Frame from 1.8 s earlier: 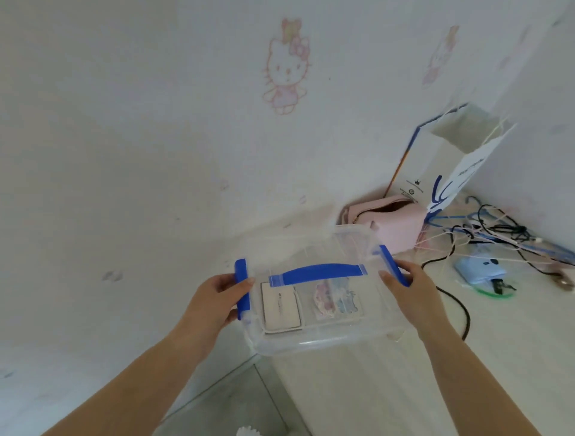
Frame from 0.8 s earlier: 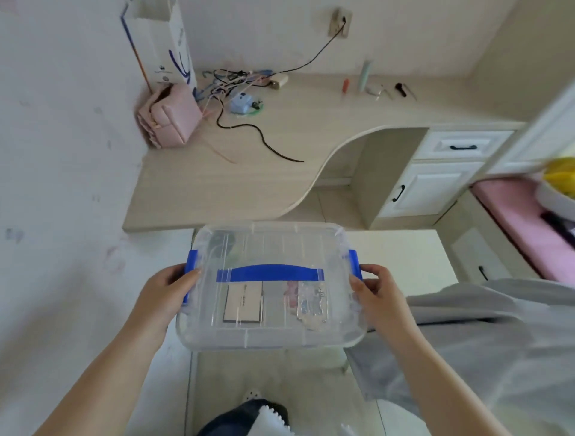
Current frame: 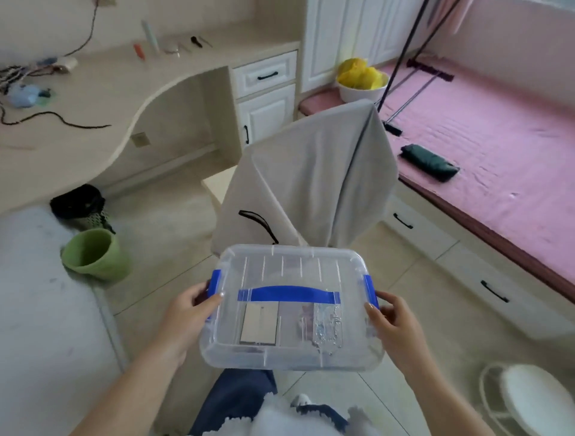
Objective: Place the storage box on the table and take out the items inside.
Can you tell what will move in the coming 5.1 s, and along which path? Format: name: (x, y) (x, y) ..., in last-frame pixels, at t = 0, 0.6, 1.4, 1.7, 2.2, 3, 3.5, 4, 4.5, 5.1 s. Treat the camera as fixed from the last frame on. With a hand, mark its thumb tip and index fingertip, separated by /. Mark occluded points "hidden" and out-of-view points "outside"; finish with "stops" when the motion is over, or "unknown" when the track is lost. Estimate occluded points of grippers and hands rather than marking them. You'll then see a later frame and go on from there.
clear plastic storage box with blue latches: (290, 313) (413, 227) (475, 138) (456, 105) (390, 66) (303, 27) (268, 14) (247, 11) stops
clear box lid with blue handle: (289, 300) (418, 217) (476, 133) (454, 101) (386, 64) (297, 26) (263, 13) (244, 11) stops
beige rectangular palette with black border: (260, 323) (376, 229) (442, 147) (427, 118) (369, 84) (289, 48) (256, 33) (238, 30) stops
ornate blue and white cosmetic case: (327, 326) (434, 262) (485, 173) (463, 135) (399, 90) (309, 44) (278, 31) (260, 28) stops
round pink and white floral compact: (310, 322) (417, 249) (473, 162) (453, 127) (384, 88) (305, 43) (272, 28) (253, 26) stops
left hand: (223, 292)/(226, 282) (365, 183)/(369, 172) (439, 107)/(440, 100) (425, 80)/(420, 75) (363, 50)/(364, 43) (281, 17)/(282, 10) (243, 4)/(241, 0) (225, 1)/(222, 2) (220, 5)/(217, 9) (219, 1)/(218, 9)
right hand: (366, 306)/(369, 293) (497, 245)/(507, 236) (542, 141)/(549, 134) (511, 101)/(513, 93) (426, 58)/(423, 54) (323, 14)/(319, 11) (289, 1)/outside (267, 0)/outside outside outside/(267, 2)

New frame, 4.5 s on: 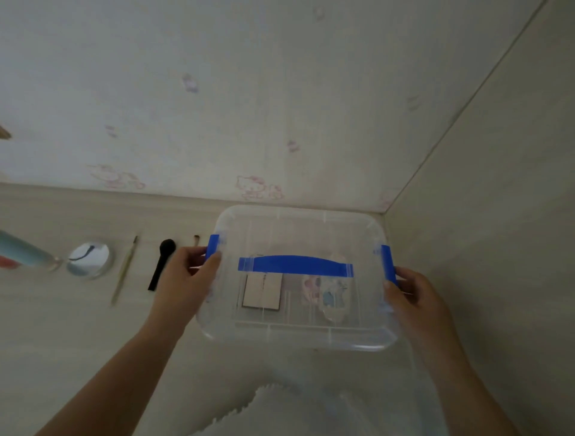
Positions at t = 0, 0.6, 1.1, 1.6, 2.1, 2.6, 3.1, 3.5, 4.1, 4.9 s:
clear box lid with blue handle: (296, 271) (295, 271) (297, 270) (296, 269) (296, 235) (298, 202) (301, 207) (301, 213) (303, 207) (303, 207)
ornate blue and white cosmetic case: (333, 298) (333, 291) (333, 291) (333, 291) (333, 291) (333, 291) (333, 291) (333, 291) (333, 291) (334, 285)
left hand: (216, 252)/(210, 247) (212, 246)/(213, 252) (201, 258)/(197, 236) (237, 345)/(203, 264) (215, 266)/(200, 227) (233, 182)/(227, 208) (242, 184)/(233, 179) (248, 187)/(241, 184) (263, 202)/(258, 167) (282, 294)/(265, 252)
right hand: (382, 282)/(386, 267) (396, 282)/(386, 297) (393, 288)/(384, 270) (356, 346)/(383, 281) (372, 284)/(400, 239) (375, 181)/(386, 189) (353, 189)/(382, 182) (350, 197)/(380, 186) (364, 199)/(386, 174) (316, 289)/(325, 259)

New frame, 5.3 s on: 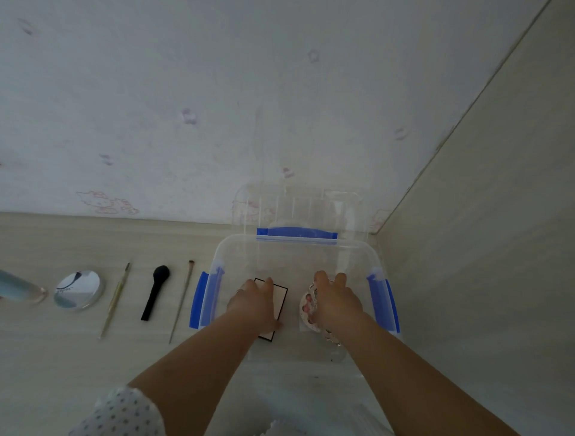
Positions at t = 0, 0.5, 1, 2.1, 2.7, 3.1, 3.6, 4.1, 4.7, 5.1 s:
beige rectangular palette with black border: (267, 309) (271, 295) (158, 333) outside outside stops
ornate blue and white cosmetic case: (329, 309) (325, 291) (247, 309) (18, 375) (8, 376) (1, 383) (1, 375) stops
left hand: (280, 324)/(268, 277) (289, 307)/(270, 253) (184, 325)/(130, 277) outside outside outside outside (38, 336)/(51, 316) (277, 292)/(275, 264) (281, 314)/(274, 282)
right hand: (313, 311)/(318, 277) (308, 290)/(317, 254) (227, 309)/(228, 261) outside/(28, 327) outside/(29, 324) outside/(37, 330) outside/(34, 318) (92, 331)/(104, 310) (313, 298)/(327, 267) (307, 324)/(314, 284)

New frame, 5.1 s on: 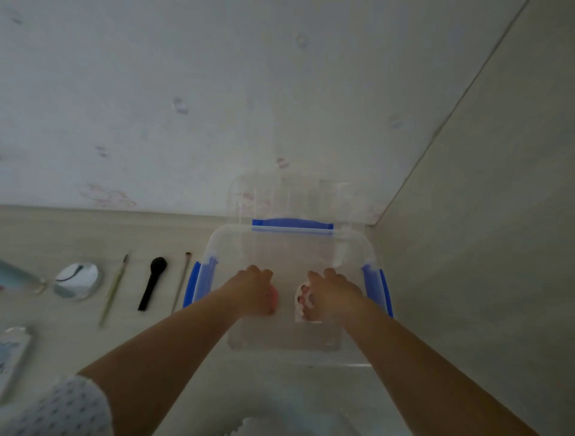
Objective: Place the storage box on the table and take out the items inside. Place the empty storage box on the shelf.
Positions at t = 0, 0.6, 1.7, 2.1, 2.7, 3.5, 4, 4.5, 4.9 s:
round pink and white floral compact: (313, 301) (312, 302) (235, 285) (98, 333) (100, 379) (103, 375) stops
round coral pink compact: (267, 299) (264, 300) (147, 293) (13, 356) (48, 373) (47, 381) stops
left hand: (275, 304)/(270, 273) (265, 294)/(264, 280) (160, 316)/(148, 261) (28, 376)/(20, 319) (46, 388)/(67, 337) (57, 352)/(62, 302) (153, 238)/(154, 199) (242, 202)/(226, 183) (251, 206)/(244, 201)
right hand: (301, 314)/(310, 275) (307, 312)/(303, 269) (206, 321)/(236, 237) (50, 376)/(99, 277) (63, 412)/(106, 337) (57, 357)/(97, 302) (207, 259)/(224, 214) (335, 213)/(355, 187) (337, 207)/(369, 196)

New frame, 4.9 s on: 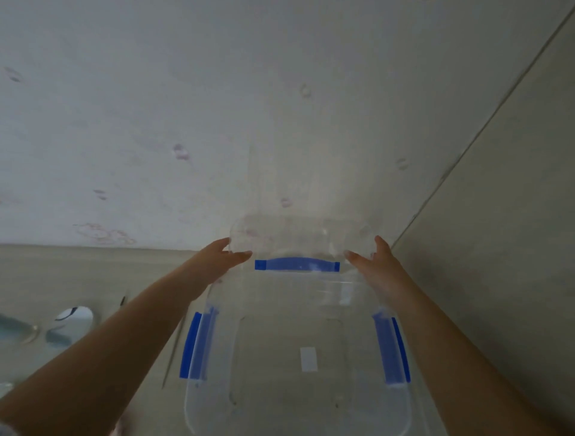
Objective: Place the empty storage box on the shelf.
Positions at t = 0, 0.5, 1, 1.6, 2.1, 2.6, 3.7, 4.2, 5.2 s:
clear plastic storage box with blue latches: (296, 351) (296, 351) (296, 351) (296, 351) (296, 351) (296, 351) (296, 351) (298, 372) (252, 390)
clear box lid with blue handle: (298, 263) (296, 245) (296, 300) (294, 357) (297, 346) (297, 346) (297, 346) (297, 352) (252, 328)
left hand: (253, 250)/(247, 242) (241, 249)/(221, 210) (220, 381)/(193, 297) (232, 433)/(212, 377) (207, 345)/(186, 314) (214, 337)/(216, 339) (214, 340)/(204, 310) (220, 396)/(201, 333) outside/(136, 369)
right hand: (344, 248)/(377, 233) (382, 231)/(396, 219) (421, 319)/(406, 319) (388, 398)/(389, 387) (394, 355)/(411, 326) (385, 348)/(397, 337) (385, 351)/(391, 322) (381, 411)/(387, 349) outside/(344, 394)

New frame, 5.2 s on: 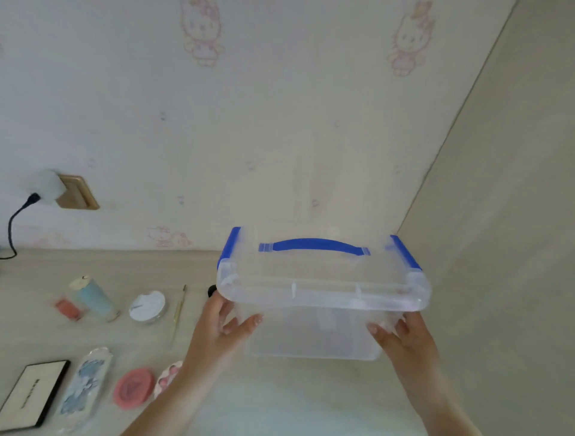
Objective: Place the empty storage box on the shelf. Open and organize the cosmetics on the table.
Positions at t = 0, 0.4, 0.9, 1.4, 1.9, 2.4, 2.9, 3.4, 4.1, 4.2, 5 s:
clear plastic storage box with blue latches: (319, 301) (326, 293) (515, 330) hidden hidden hidden hidden outside hidden hidden hidden
clear box lid with blue handle: (317, 259) (328, 233) outside hidden hidden hidden hidden hidden hidden hidden hidden
left hand: (263, 322)/(248, 284) (250, 298)/(247, 271) (360, 361)/(309, 230) unknown
right hand: (368, 330)/(379, 295) (391, 313)/(402, 269) outside unknown

